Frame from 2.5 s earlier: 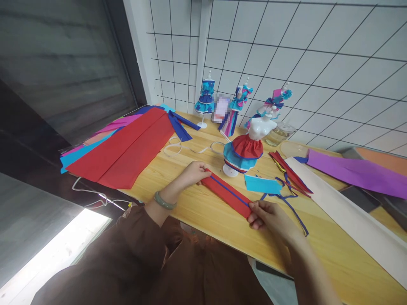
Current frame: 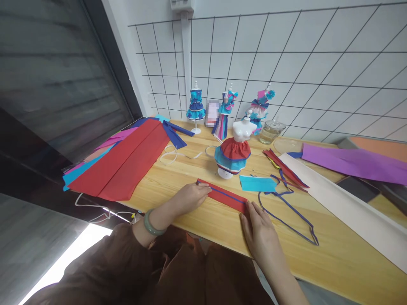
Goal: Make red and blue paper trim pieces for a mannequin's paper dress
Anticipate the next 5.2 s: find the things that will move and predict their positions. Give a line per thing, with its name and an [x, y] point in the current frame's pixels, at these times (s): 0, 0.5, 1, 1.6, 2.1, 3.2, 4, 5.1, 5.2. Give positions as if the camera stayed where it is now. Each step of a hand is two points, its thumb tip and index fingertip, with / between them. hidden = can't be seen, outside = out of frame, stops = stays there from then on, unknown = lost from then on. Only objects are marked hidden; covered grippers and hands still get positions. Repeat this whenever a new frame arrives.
short red paper band with blue stripe: [223, 197] [219, 196] [219, 196] [218, 196] [218, 196] [225, 199] [221, 210] [199, 189] [200, 192]
left hand: [206, 195]/[213, 194] [199, 197]/[206, 192] [200, 199]/[204, 192] [199, 200]/[202, 199] [197, 202]/[201, 197] [217, 194]/[214, 191] [218, 212]/[219, 203] [201, 185]/[201, 179] [200, 184]/[200, 177]
right hand: [242, 216]/[245, 202] [239, 216]/[238, 205] [238, 217]/[237, 217] [237, 219]/[235, 215] [237, 220]/[235, 215] [249, 218]/[245, 213] [249, 202]/[249, 193] [215, 199]/[217, 188] [218, 200]/[218, 190]

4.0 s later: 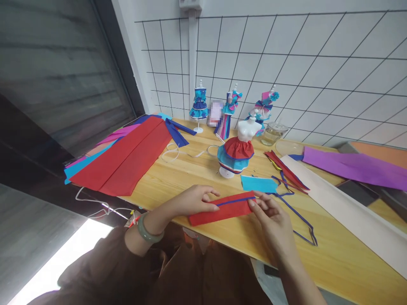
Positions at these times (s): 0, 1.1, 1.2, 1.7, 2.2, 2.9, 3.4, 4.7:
short red paper band with blue stripe: [223, 208] [201, 187] [202, 189] [213, 208] [214, 206] [207, 191] stops
left hand: [220, 209]/[221, 201] [204, 183]/[204, 177] [203, 182]/[202, 175] [198, 190]/[198, 185] [219, 213]/[218, 210] [211, 195]/[211, 191] [213, 196]/[213, 189] [212, 195]/[215, 190]
right hand: [251, 201]/[251, 193] [217, 197]/[219, 187] [220, 198]/[220, 189] [231, 204]/[228, 196] [233, 205]/[231, 198] [308, 186]/[307, 184] [300, 180]/[299, 183] [311, 175]/[307, 170]

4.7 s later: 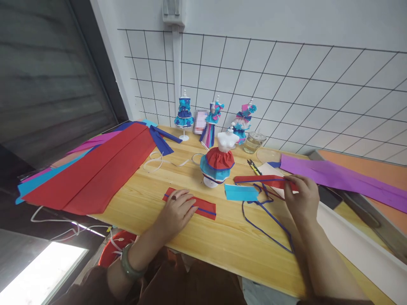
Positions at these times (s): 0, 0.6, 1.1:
right hand: [287, 183]/[284, 178] [286, 186]/[302, 173] [285, 189]/[279, 181]

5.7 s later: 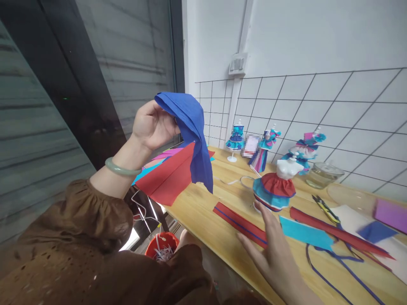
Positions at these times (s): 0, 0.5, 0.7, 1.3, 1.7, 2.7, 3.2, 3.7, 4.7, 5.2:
short red paper band with blue stripe: [240, 224] [240, 224] [240, 224] [240, 224] [240, 224] [244, 212] [241, 208] stops
long dark blue paper sheet: [192, 131] [214, 182] [227, 206] [224, 229] [227, 232] [229, 234] [235, 237] [234, 233] [234, 228] [234, 227]
left hand: [164, 103]/[179, 104] [175, 134]/[180, 134] [186, 170]/[188, 169] [179, 193]/[182, 190] [203, 196]/[206, 195] [238, 200]/[240, 198] [235, 226]/[233, 229] [220, 229]/[224, 220] [225, 223]/[229, 220] [242, 257]/[241, 255]
right hand: [242, 234]/[257, 206] [242, 229]/[241, 240] [276, 255]/[265, 248] [306, 288]/[294, 270] [310, 295]/[291, 279] [309, 288]/[296, 271] [304, 281]/[296, 277] [308, 273]/[306, 277] [317, 298]/[317, 279] outside/[299, 293]

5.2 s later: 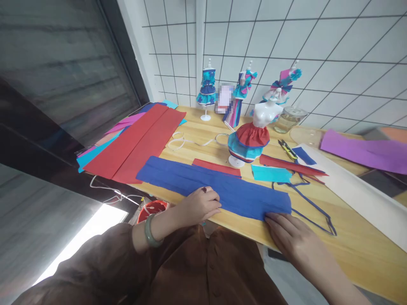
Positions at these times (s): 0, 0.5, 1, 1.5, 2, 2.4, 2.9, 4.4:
left hand: [220, 211]/[219, 209] [223, 207]/[223, 205] [224, 206]/[221, 206] [224, 202]/[221, 205] stops
right hand: [273, 230]/[265, 222] [280, 217]/[273, 206] [274, 230]/[273, 226] [282, 228]/[278, 222] [288, 230]/[284, 229] [288, 229]/[284, 230] [288, 229]/[288, 230] [287, 226]/[289, 231]

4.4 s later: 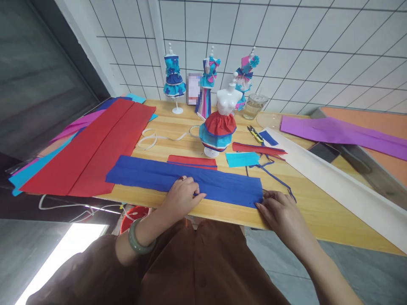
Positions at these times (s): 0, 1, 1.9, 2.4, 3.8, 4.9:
left hand: [204, 195]/[197, 196] [202, 194]/[204, 189] [210, 204]/[231, 203] [214, 205]/[231, 203] [217, 186]/[217, 193] [217, 211]/[217, 206]
right hand: [258, 205]/[261, 208] [258, 205]/[261, 206] [259, 206]/[260, 198] [243, 219]/[237, 209] [247, 190]/[246, 193] [254, 217]/[244, 211]

